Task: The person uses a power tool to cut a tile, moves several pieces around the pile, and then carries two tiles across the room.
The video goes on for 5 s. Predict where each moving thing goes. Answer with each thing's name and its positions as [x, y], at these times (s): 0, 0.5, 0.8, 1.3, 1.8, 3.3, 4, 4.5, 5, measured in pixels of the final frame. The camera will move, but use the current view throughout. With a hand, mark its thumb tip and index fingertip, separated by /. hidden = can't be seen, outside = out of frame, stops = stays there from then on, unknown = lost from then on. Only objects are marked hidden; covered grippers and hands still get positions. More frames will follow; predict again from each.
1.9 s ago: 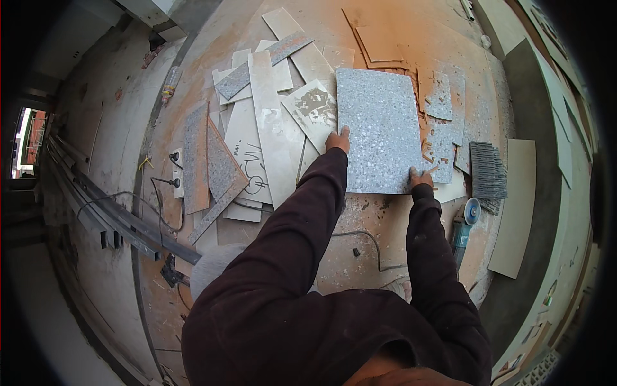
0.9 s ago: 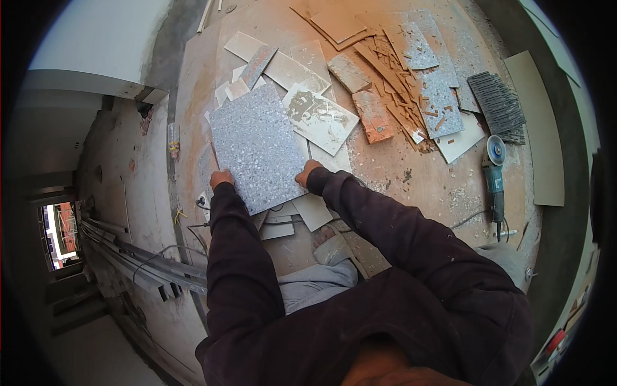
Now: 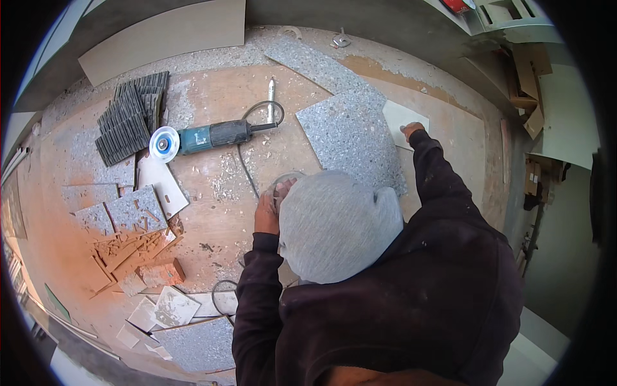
grey speckled tile: [349, 138] [360, 135] [347, 86] [164, 230] [156, 261] [149, 276] [149, 270] [151, 278] [151, 280]
left hand: [280, 201]/[273, 187] [337, 163]/[325, 163] [314, 142]/[306, 146] [157, 281]/[160, 275] [157, 297]/[160, 298] [172, 303]/[176, 303] [175, 288]/[171, 285] [202, 292]/[200, 285] [197, 282]/[197, 282]
right hand: [398, 131]/[404, 130] [402, 141]/[403, 147] [413, 90]/[414, 85] [159, 186]/[157, 177] [148, 226]/[142, 222] [155, 241]/[155, 230] [162, 220]/[155, 207] [173, 218]/[167, 199] [171, 216]/[163, 199]

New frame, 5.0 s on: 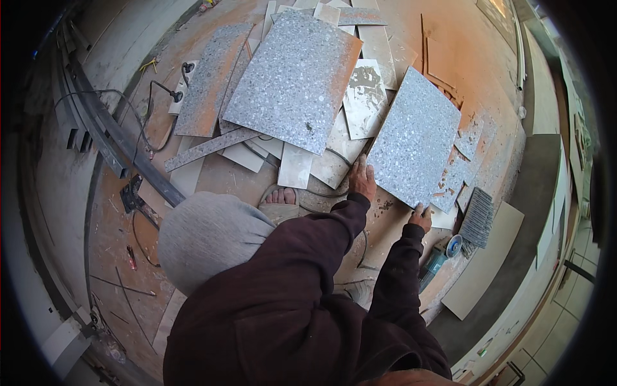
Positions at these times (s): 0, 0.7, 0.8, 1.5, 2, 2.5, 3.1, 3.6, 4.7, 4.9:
grey speckled tile: [415, 138] [417, 139] [418, 139] [419, 142] [421, 144] [428, 156] stops
teal angle grinder: [435, 263] [435, 263] [435, 263] [435, 263] [435, 263] [434, 261] [428, 253] [434, 257] [418, 158] [434, 187]
left hand: [370, 166]/[362, 155] [366, 170]/[362, 156] [366, 171]/[362, 158] [370, 183]/[365, 167] [366, 180]/[361, 165] [354, 223]/[354, 210] [341, 159]/[333, 153] [374, 213]/[365, 205] [410, 180]/[413, 176] [429, 212]/[432, 196]
right hand: [420, 204]/[429, 205] [419, 204]/[427, 206] [419, 204]/[428, 206] [425, 204]/[434, 205] [423, 204]/[431, 203] [430, 270]/[433, 272] [410, 268]/[431, 269] [415, 273]/[430, 273] [399, 228]/[408, 213] [410, 241]/[433, 221]

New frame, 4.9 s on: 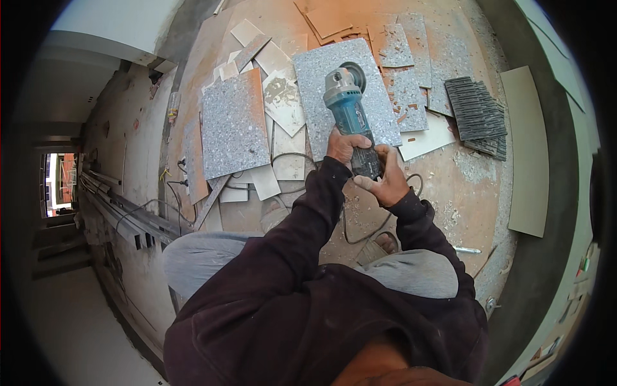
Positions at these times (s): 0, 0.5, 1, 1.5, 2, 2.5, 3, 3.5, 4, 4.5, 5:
grey speckled tile: [345, 101] [345, 101] [332, 105] [319, 103] [321, 103] [323, 103] [325, 103] [325, 102] [330, 101] [331, 98] [329, 104]
teal angle grinder: [351, 118] [413, 107] [366, 57] [348, 42] [349, 43] [352, 47] [359, 70] [371, 110] [384, 157] [386, 162] [366, 83]
left hand: [365, 142]/[361, 126] [360, 103]/[335, 95] [318, 111]/[293, 106] [313, 112]/[289, 107] unknown
right hand: [358, 180]/[377, 146] [402, 138]/[413, 121] [362, 83]/[382, 74] [345, 65]/[359, 60] [345, 64]/[360, 60] [349, 69]/[363, 65] [357, 95]/[371, 89] [371, 142]/[386, 132] [384, 193]/[400, 176] [387, 198]/[402, 182] [364, 110]/[379, 101]

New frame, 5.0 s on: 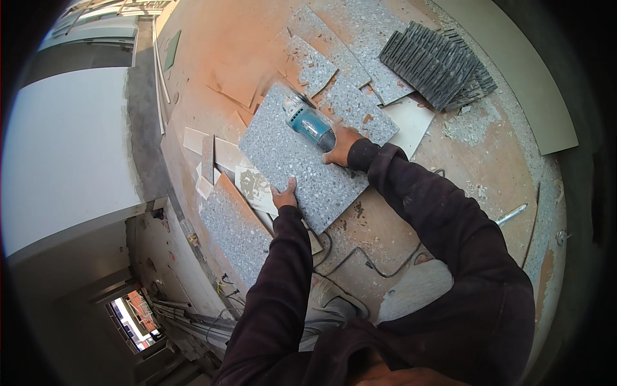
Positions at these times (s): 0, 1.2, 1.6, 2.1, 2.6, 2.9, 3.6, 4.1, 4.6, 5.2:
teal angle grinder: [311, 125] [273, 97] [278, 102] [282, 105] [288, 105] [288, 115] [301, 121] [301, 121] [307, 130] [314, 133]
right hand: [327, 158]/[335, 133] [283, 128]/[293, 108] [292, 133]/[302, 111] [297, 137]/[308, 114] [300, 139]/[309, 116] [305, 145]/[314, 119] [319, 155]/[326, 129] [317, 157]/[326, 132] [324, 165]/[332, 137] [330, 169]/[339, 139]

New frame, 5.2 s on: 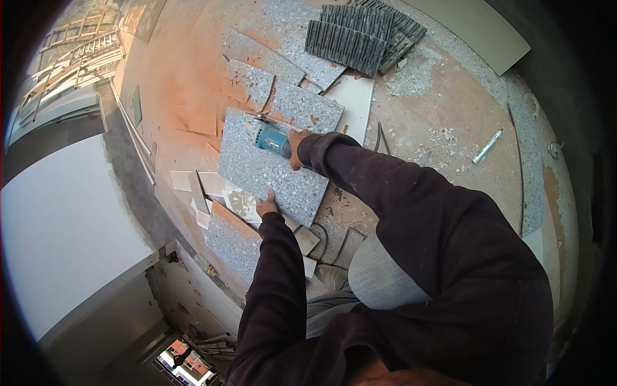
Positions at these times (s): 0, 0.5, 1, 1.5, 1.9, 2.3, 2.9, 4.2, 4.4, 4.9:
teal angle grinder: [274, 140] [286, 141] [292, 144] [293, 148] [307, 153] [308, 154] [318, 157] [335, 166] [340, 167] [334, 168]
right hand: [298, 166]/[298, 137] [307, 167]/[308, 140] [315, 172]/[315, 143] [321, 176]/[320, 147] [332, 182]/[331, 150] [335, 183]/[332, 150] [345, 187]/[342, 155] [364, 196]/[362, 167] [367, 197]/[364, 168] [362, 199]/[360, 171]

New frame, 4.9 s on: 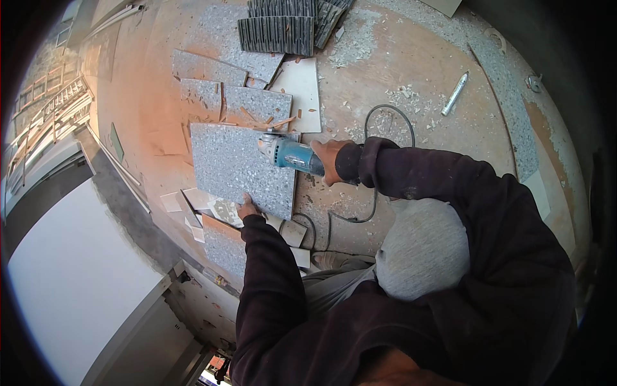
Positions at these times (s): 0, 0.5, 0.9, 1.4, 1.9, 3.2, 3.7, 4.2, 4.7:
grey speckled tile with an orange-dusted edge: [224, 246] [224, 246] [224, 246] [224, 246] [224, 246] [224, 246] [224, 246] [247, 245] [241, 252]
teal angle grinder: [295, 155] [304, 158] [309, 160] [317, 161] [284, 154] [398, 68] [400, 76] [341, 110] [341, 110]
left hand: [247, 191]/[239, 198] [247, 189]/[241, 197] [245, 190]/[239, 197] [246, 188]/[241, 195] [324, 186]/[300, 180] [268, 268]/[261, 260] [262, 274]/[258, 274] [259, 269]/[263, 271] [262, 275]/[264, 276]
right hand: [330, 179]/[323, 151] [337, 180]/[330, 149] [342, 183]/[333, 150] [345, 183]/[337, 152] [320, 172]/[315, 139] [416, 88]/[420, 58] [429, 103]/[432, 72] [299, 128]/[298, 107] [287, 174]/[298, 144]

